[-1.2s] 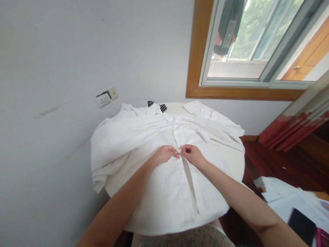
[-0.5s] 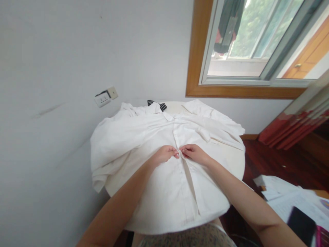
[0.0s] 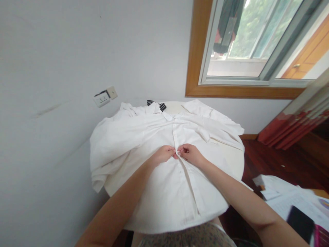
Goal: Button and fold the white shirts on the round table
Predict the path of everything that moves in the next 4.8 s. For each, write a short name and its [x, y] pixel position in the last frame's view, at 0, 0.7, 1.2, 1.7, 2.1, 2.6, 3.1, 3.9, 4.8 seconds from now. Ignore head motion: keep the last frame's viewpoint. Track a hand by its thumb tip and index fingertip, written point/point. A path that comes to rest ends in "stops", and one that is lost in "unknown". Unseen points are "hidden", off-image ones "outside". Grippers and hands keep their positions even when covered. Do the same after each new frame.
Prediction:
white button-up shirt: [175, 156] [175, 156] [175, 156] [175, 155] [175, 155] [176, 153] [175, 148] [176, 150] [175, 151]
left hand: [177, 151]/[176, 158] [177, 151]/[175, 157] [177, 150]/[176, 156] [176, 151]/[177, 154] [173, 146]/[173, 146] [173, 147]/[172, 140] [172, 140]/[171, 133] [179, 164]/[178, 163] [178, 164]/[178, 166]
right hand: [179, 154]/[178, 153] [180, 153]/[178, 152] [178, 150]/[181, 155] [178, 148]/[181, 154] [181, 148]/[180, 154] [188, 144]/[187, 140] [184, 142]/[186, 132] [183, 165]/[186, 161] [184, 164]/[182, 164]

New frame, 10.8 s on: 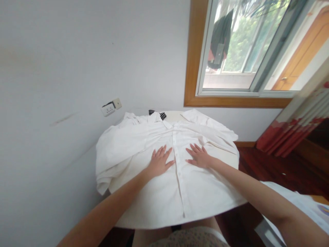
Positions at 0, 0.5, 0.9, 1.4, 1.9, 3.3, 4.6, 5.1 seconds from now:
white button-up shirt: [176, 166] [178, 175] [178, 177] [179, 177] [178, 176] [176, 171] [177, 176] [178, 177]
left hand: [173, 162]/[171, 150] [171, 147]/[171, 145] [171, 149]/[170, 142] [172, 154]/[171, 146] [171, 139]/[171, 138] [171, 134]/[172, 130] [176, 140]/[175, 134] [175, 149]/[172, 141]
right hand: [187, 161]/[187, 149] [184, 145]/[182, 143] [180, 150]/[181, 142] [181, 142]/[181, 139] [178, 145]/[179, 139] [177, 143]/[178, 137] [185, 144]/[186, 138] [186, 145]/[188, 139]

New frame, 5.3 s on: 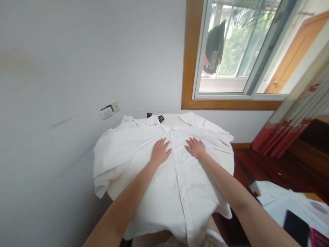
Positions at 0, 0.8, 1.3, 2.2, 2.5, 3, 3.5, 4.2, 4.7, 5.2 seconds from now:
left hand: [171, 150]/[169, 143] [165, 151]/[165, 144] [159, 153]/[159, 147] [170, 149]/[167, 144] [167, 139]/[165, 137] [167, 141]/[168, 136] [168, 137]/[168, 135] [172, 141]/[173, 136] [174, 142]/[173, 137] [173, 150]/[171, 142]
right hand: [186, 146]/[187, 141] [185, 151]/[186, 144] [191, 152]/[192, 145] [178, 148]/[179, 142] [177, 147]/[179, 143] [174, 139]/[174, 134] [174, 140]/[174, 135] [175, 136]/[179, 131] [177, 141]/[178, 136] [177, 141]/[178, 136]

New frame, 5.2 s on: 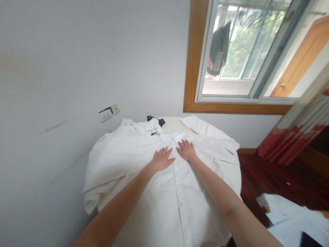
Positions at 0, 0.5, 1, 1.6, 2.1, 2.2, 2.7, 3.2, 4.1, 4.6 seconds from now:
left hand: [174, 158]/[172, 149] [165, 164]/[168, 156] [119, 141]/[116, 140] [108, 145]/[100, 147] [141, 135]/[137, 137] [151, 135]/[147, 137] [160, 149]/[157, 149] [140, 152]/[136, 156] [182, 153]/[182, 157] [176, 161]/[177, 161]
right hand: [178, 148]/[179, 143] [176, 154]/[175, 148] [174, 157]/[175, 150] [174, 157]/[175, 150] [174, 157]/[175, 150] [174, 157]/[175, 150] [174, 156]/[175, 150] [174, 157]/[175, 150] [185, 157]/[180, 152] [186, 163]/[182, 158]

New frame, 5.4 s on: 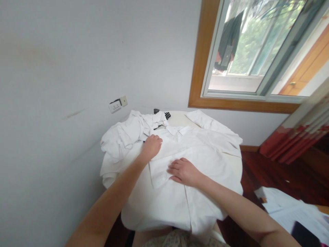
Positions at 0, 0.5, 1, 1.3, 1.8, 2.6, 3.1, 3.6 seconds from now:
left hand: [161, 144]/[162, 144] [152, 138]/[149, 142] [151, 134]/[147, 134] [158, 139]/[156, 134] [167, 148]/[165, 141] [167, 148]/[164, 141] [162, 147]/[159, 139] [158, 145]/[154, 137]
right hand: [171, 180]/[168, 173] [184, 179]/[182, 179] [196, 179]/[191, 179] [197, 179]/[193, 178] [208, 169]/[204, 161] [205, 168]/[201, 160] [205, 169]/[208, 157] [182, 160]/[180, 150]

